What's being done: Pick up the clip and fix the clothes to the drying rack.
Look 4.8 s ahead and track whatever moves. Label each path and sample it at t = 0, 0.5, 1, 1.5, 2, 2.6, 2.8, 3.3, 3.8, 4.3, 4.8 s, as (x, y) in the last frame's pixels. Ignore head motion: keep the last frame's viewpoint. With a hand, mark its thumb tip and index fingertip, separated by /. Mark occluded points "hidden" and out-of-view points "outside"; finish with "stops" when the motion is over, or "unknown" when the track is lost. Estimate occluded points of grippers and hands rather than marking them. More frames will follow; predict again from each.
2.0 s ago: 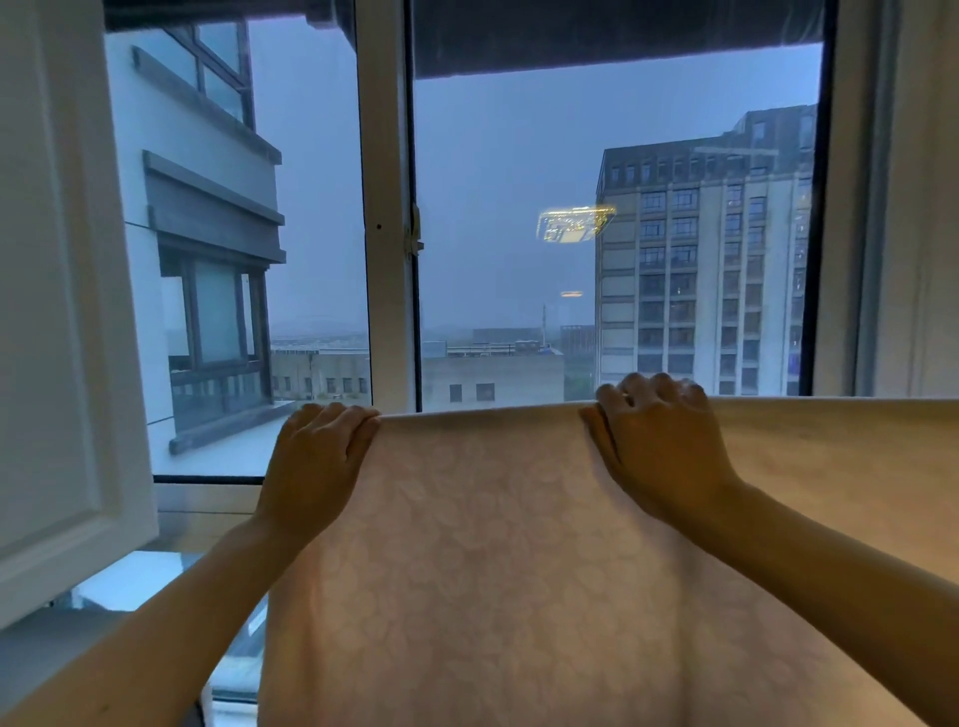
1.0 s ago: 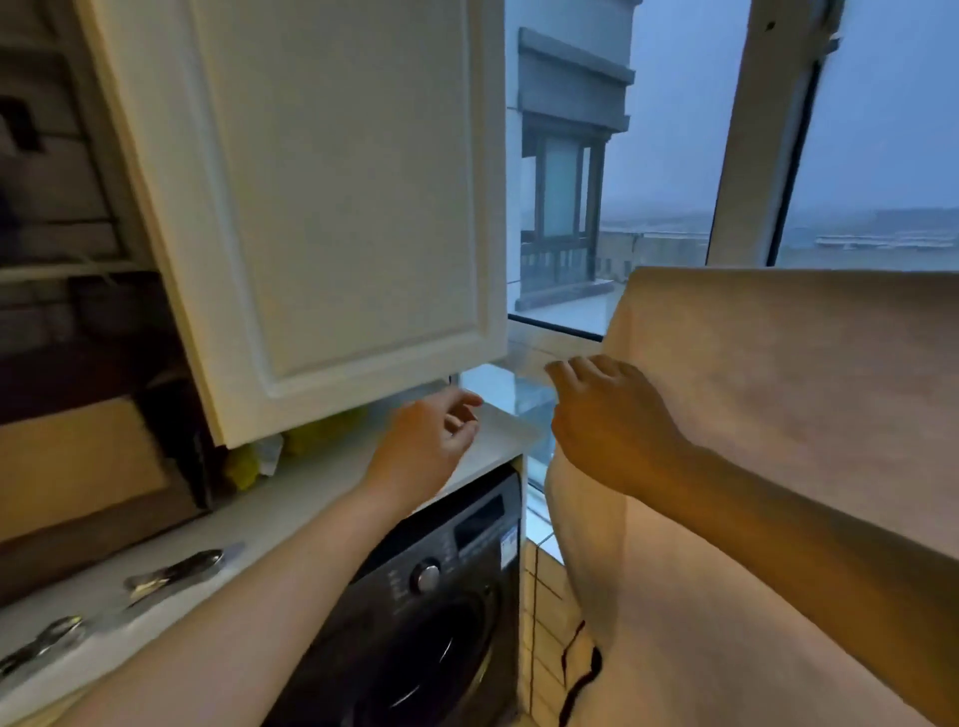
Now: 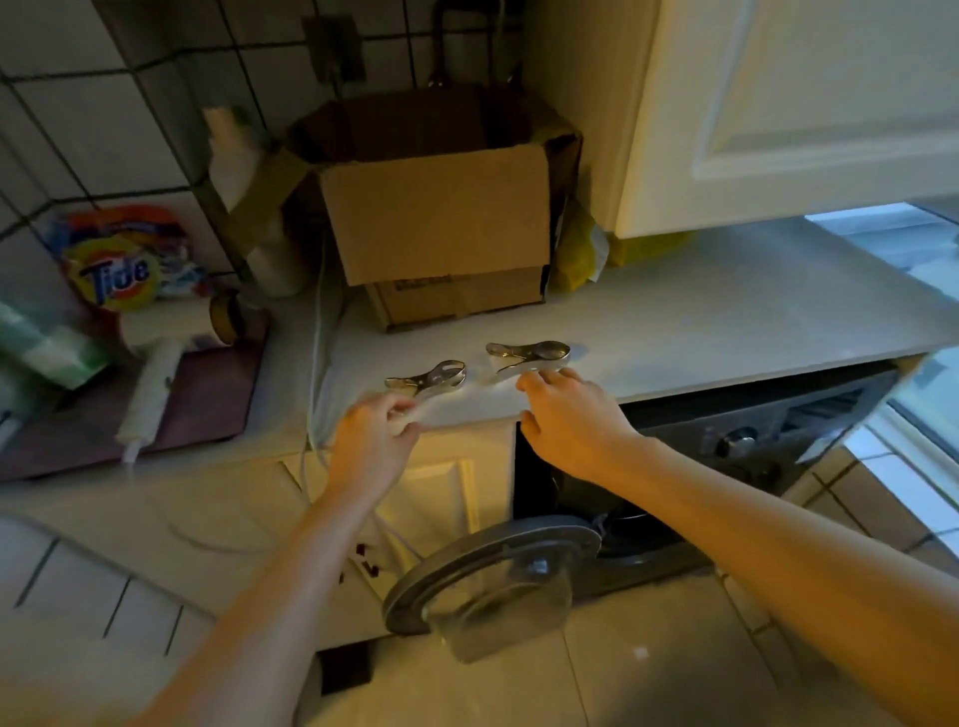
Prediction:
metal clothes clip: (430, 381) (430, 381) (420, 380) (399, 361) (460, 357) (650, 500) (759, 605) outside hidden hidden hidden
metal clothes clip: (530, 355) (530, 355) (501, 363) (511, 350) (574, 382) (798, 602) outside outside hidden hidden hidden
left hand: (420, 423)/(416, 400) (410, 412)/(378, 365) (406, 412)/(383, 370) (404, 365)/(373, 338) (473, 379)/(446, 327) (650, 551)/(655, 452) (768, 694)/(780, 561) outside unknown
right hand: (520, 406)/(517, 374) (509, 386)/(511, 327) (489, 376)/(495, 339) (477, 352)/(500, 307) (537, 382)/(565, 329) (731, 595)/(837, 545) outside unknown

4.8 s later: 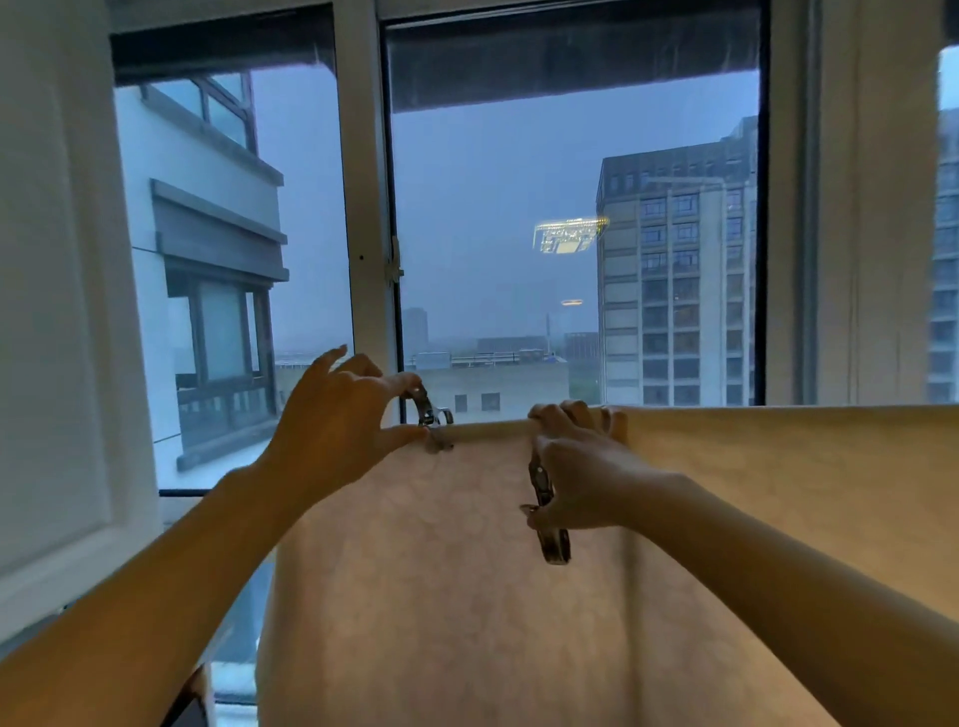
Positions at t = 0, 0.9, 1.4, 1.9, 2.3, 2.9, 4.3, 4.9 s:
metal clothes clip: (547, 510) (557, 519) (576, 508) (747, 464) outside outside outside outside
left hand: (428, 426)/(423, 377) (421, 387)/(429, 380) (495, 452)/(515, 419) (653, 420)/(655, 403) (808, 424)/(812, 405) (958, 454)/outside outside outside
right hand: (522, 520)/(537, 468) (532, 528)/(545, 478) (560, 517)/(565, 440) (719, 489)/(732, 426) (933, 476)/(936, 385) outside outside outside

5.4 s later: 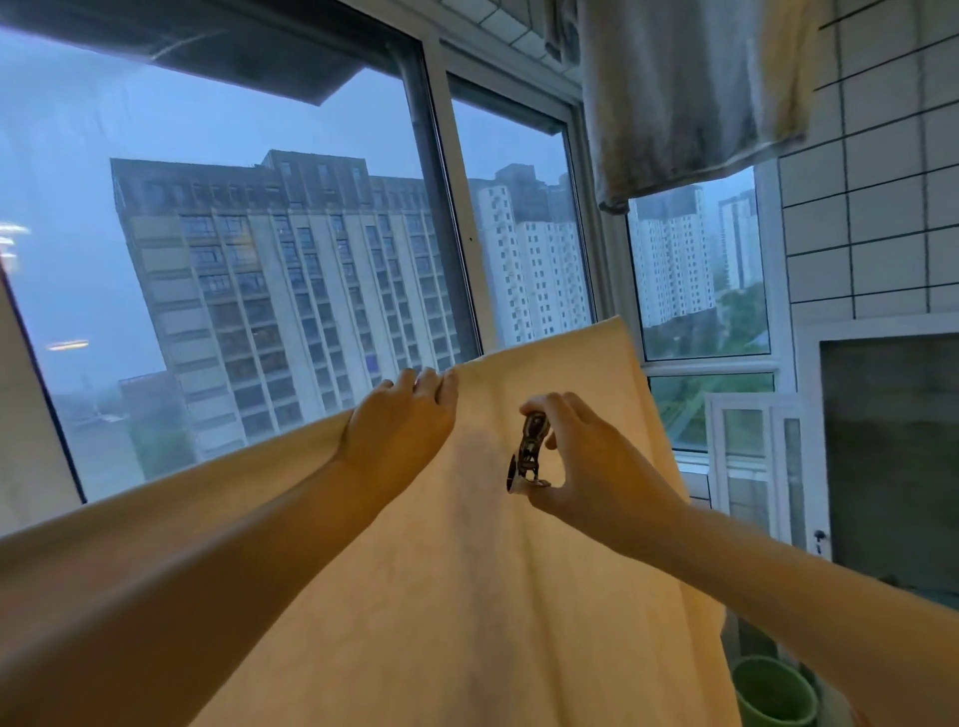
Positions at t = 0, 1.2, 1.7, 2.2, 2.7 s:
metal clothes clip: (527, 454) (638, 359) (606, 313) (571, 320) (561, 327)
left hand: (396, 425)/(426, 376) (536, 349)/(516, 365) (543, 341)/(530, 356) (546, 341)/(526, 355) (552, 339)/(530, 347)
right hand: (508, 481)/(514, 405) (628, 382)/(624, 321) (604, 333)/(593, 280) (576, 323)/(559, 287) (569, 331)/(542, 278)

